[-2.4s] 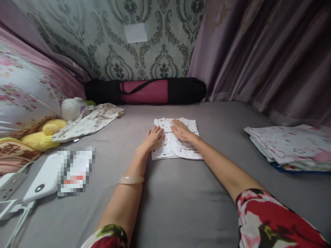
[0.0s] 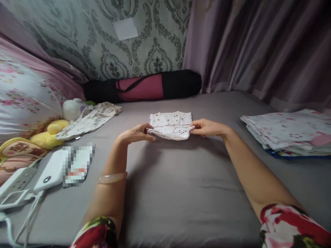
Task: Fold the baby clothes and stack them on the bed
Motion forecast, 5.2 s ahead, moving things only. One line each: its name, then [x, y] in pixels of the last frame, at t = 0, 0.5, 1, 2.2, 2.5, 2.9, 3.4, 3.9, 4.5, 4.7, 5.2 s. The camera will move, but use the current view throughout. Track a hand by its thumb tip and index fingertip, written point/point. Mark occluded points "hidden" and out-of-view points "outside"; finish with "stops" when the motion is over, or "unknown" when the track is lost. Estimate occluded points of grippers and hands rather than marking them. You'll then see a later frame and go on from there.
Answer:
white spotted baby top: [171, 127] [171, 128] [172, 137] [173, 132] stops
left hand: [155, 139]/[155, 131] [154, 134]/[155, 132] [148, 150]/[151, 148] [153, 126]/[151, 122] [153, 129]/[156, 127] [152, 128]/[155, 124] [153, 128]/[154, 125] [170, 131]/[170, 123] [170, 132]/[169, 126] [165, 130]/[166, 124] [166, 128]/[166, 123]
right hand: [190, 135]/[188, 134] [192, 133]/[185, 130] [202, 149]/[194, 147] [192, 123]/[190, 123] [191, 124]/[191, 117] [194, 124]/[188, 123] [192, 125]/[191, 123] [172, 132]/[170, 122] [174, 133]/[171, 125] [170, 135]/[167, 126] [170, 133]/[167, 126]

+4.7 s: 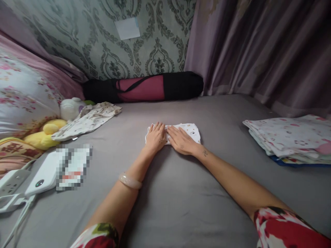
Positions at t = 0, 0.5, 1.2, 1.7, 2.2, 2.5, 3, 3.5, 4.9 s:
left hand: [165, 133]/[166, 126] [167, 131]/[166, 126] [171, 135]/[170, 128] [167, 134]/[164, 128] [160, 132]/[157, 126] [159, 132]/[155, 126] [157, 132]/[153, 127] [159, 133]/[157, 128] [145, 125]/[148, 122]
right hand: [170, 139]/[167, 129] [171, 136]/[167, 128] [175, 135]/[173, 127] [178, 134]/[178, 126] [183, 131]/[185, 124] [184, 132]/[187, 125] [186, 131]/[190, 124] [182, 132]/[184, 125] [159, 135]/[160, 127]

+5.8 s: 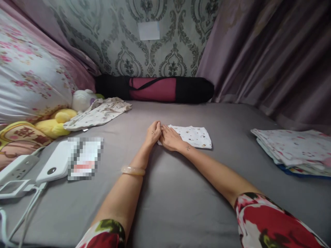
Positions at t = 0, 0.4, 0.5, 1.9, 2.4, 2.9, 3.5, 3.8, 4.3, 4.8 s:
white spotted baby top: [185, 136] [185, 136] [185, 136] [188, 131] [192, 138] [187, 139] stops
left hand: [159, 123]/[162, 122] [171, 129]/[171, 123] [173, 132]/[172, 126] [168, 123]/[166, 119] [168, 128]/[172, 123] [178, 131]/[181, 125] [184, 137]/[183, 130] [184, 138]/[182, 130] [181, 135]/[177, 129] [179, 134]/[176, 128]
right hand: [158, 135]/[160, 127] [183, 134]/[182, 127] [183, 136]/[182, 129] [208, 125]/[204, 123] [214, 133]/[206, 130] [189, 135]/[186, 125] [187, 139]/[184, 129] [187, 139]/[184, 129] [189, 136]/[188, 128] [190, 136]/[189, 128]

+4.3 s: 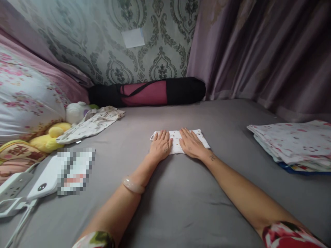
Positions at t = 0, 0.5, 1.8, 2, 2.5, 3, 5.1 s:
left hand: [172, 139]/[169, 132] [170, 139]/[167, 132] [163, 137]/[164, 134] [162, 136]/[164, 133] [156, 134]/[158, 130] [148, 131]/[150, 129] unknown
right hand: [181, 140]/[180, 130] [181, 139]/[182, 130] [191, 140]/[191, 132] [186, 139]/[187, 131] [179, 140]/[180, 132] [166, 138]/[167, 130] [198, 135]/[202, 142]

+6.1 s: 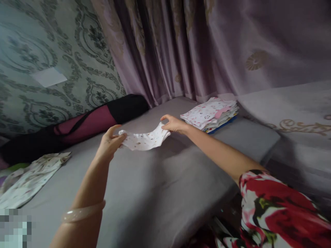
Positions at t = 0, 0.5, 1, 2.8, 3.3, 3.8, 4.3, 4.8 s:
white spotted baby top: [145, 140] [192, 111] [210, 106] [171, 119] stops
left hand: [128, 134]/[122, 126] [170, 113]/[173, 108] [199, 114]/[197, 104] [119, 152]/[115, 152] [115, 153]/[112, 154] [115, 154]/[111, 154] [82, 169]/[85, 167] [38, 193]/[38, 195]
right hand: [163, 128]/[160, 121] [208, 103]/[203, 100] [227, 96]/[219, 94] unknown

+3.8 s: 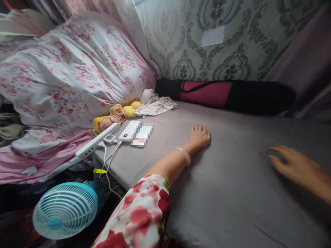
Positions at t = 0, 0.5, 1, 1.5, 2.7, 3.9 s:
white long-sleeved buttoned baby shirt: [157, 106] [157, 106] [157, 106] [159, 106] [215, 132] [231, 167]
left hand: [211, 134]/[204, 130] [182, 123]/[183, 124] [160, 117]/[158, 118] [164, 115]/[165, 111] [233, 147]/[234, 134] [216, 135]/[210, 138]

